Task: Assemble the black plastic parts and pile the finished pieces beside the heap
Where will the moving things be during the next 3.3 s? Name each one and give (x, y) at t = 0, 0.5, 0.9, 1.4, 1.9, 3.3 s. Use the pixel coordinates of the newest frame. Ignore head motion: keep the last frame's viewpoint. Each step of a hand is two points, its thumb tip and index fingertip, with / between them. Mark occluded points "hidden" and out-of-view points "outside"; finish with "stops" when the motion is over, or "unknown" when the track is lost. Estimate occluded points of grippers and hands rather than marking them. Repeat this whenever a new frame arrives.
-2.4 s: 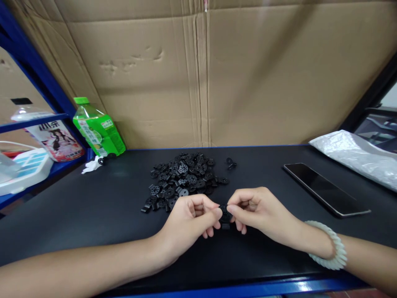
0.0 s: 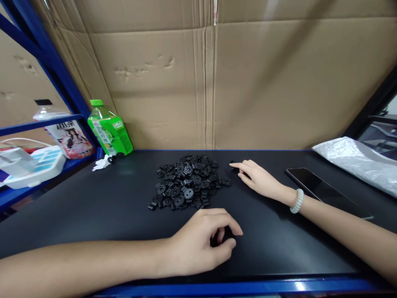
black plastic part: (234, 166) (241, 169) (236, 191) (234, 205) (229, 208) (226, 171)
left hand: (232, 242)/(242, 240) (233, 231)/(239, 231) (234, 212)/(229, 200) (233, 208)/(225, 213) (227, 203)/(219, 214) (240, 229)/(233, 236)
right hand: (240, 173)/(230, 167) (245, 172)/(243, 164) (238, 187)/(232, 181) (234, 202)/(230, 198) (229, 203)/(234, 213) (226, 168)/(229, 172)

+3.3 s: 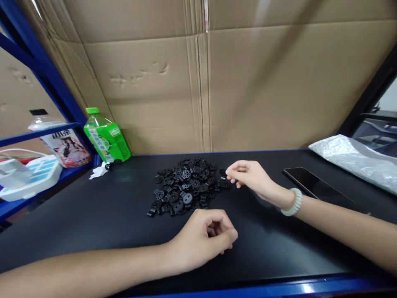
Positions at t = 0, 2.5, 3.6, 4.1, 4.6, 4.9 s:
black plastic part: hidden (220, 185) (225, 183) (229, 197) (228, 209) (227, 209)
left hand: (239, 233)/(232, 241) (238, 256)/(236, 263) (242, 253)/(241, 262) (225, 216)/(226, 205) (232, 222)/(226, 207) (228, 221)/(228, 209)

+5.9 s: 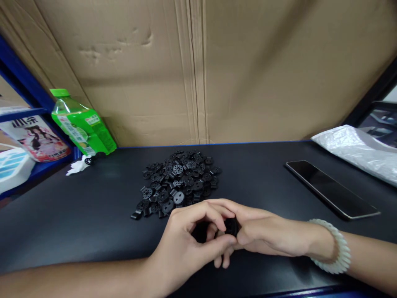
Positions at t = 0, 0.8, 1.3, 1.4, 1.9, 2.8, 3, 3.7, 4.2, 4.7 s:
black plastic part: (231, 227) (230, 233) (229, 234) (228, 233) (225, 214) (248, 154) stops
black plastic part: hidden hidden hidden hidden hidden (220, 175) (233, 178) (224, 212) (228, 225) (232, 230)
left hand: (232, 239)/(225, 238) (226, 242)/(202, 251) (228, 239)/(207, 254) (229, 238)/(206, 254) (208, 211)/(207, 212) (222, 253)/(240, 249) (221, 252)/(237, 250) (222, 224)/(223, 204) (232, 235)/(238, 219) (233, 237)/(240, 227)
right hand: (241, 251)/(203, 216) (238, 251)/(200, 213) (240, 253)/(199, 212) (239, 252)/(200, 211) (237, 235)/(209, 202) (236, 189)/(220, 180) (248, 185)/(226, 183) (229, 221)/(233, 205) (235, 245)/(209, 217) (237, 251)/(202, 216)

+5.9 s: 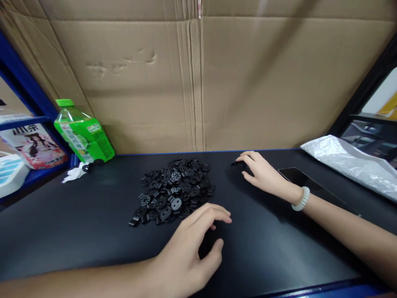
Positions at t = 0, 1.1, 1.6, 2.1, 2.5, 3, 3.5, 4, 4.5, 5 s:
black plastic part: hidden (224, 195) (216, 213) (224, 226) (226, 229) (224, 234) (225, 233) (234, 188) hidden hidden
left hand: (214, 240)/(233, 226) (218, 254)/(236, 246) (215, 220)/(213, 203) (223, 233)/(235, 220) (224, 239)/(226, 235) (221, 235)/(204, 256) (212, 225)/(208, 237) (212, 229)/(226, 219) (222, 258)/(240, 256) (225, 263)/(240, 267)
right hand: (246, 172)/(236, 164) (226, 201)/(228, 195) (221, 218)/(219, 214) (228, 238)/(207, 213) (234, 249)/(203, 224) (233, 250)/(198, 215) (235, 250)/(200, 209) (242, 199)/(230, 188) (239, 192)/(218, 181) (231, 203)/(220, 199)

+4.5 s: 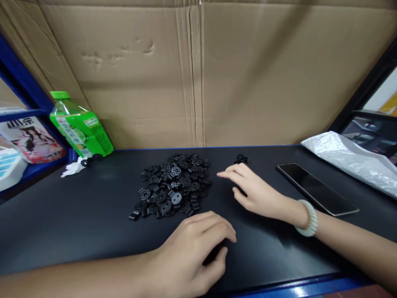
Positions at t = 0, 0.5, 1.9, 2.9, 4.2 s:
black plastic part: hidden (219, 191) (227, 220) (229, 232) (242, 162)
left hand: (222, 250)/(239, 248) (225, 255)/(240, 259) (226, 229)/(221, 213) (234, 242)/(239, 228) (214, 227)/(221, 227)
right hand: (239, 187)/(218, 176) (231, 197)/(220, 194) (236, 228)/(228, 217) (237, 251)/(216, 231) (250, 170)/(240, 160)

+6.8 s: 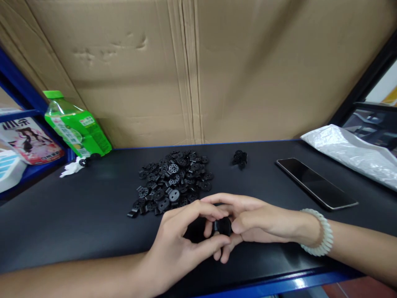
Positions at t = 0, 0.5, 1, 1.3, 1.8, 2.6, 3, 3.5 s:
black plastic part: (223, 226) (224, 229) (226, 230) (227, 233) (223, 215) hidden hidden hidden
black plastic part: hidden hidden hidden hidden hidden (204, 202) (219, 202) (217, 211)
left hand: (225, 234)/(224, 221) (228, 239)/(226, 223) (230, 240)/(229, 227) (222, 238)/(227, 233) (207, 214)/(214, 206) (220, 248)/(234, 247) (220, 246)/(232, 246) (220, 217)/(218, 206)
right hand: (229, 234)/(200, 209) (232, 234)/(201, 207) (229, 244)/(197, 209) (228, 241)/(197, 213) (226, 232)/(202, 205) (227, 205)/(208, 200) (226, 204)/(221, 195) (226, 218)/(220, 205)

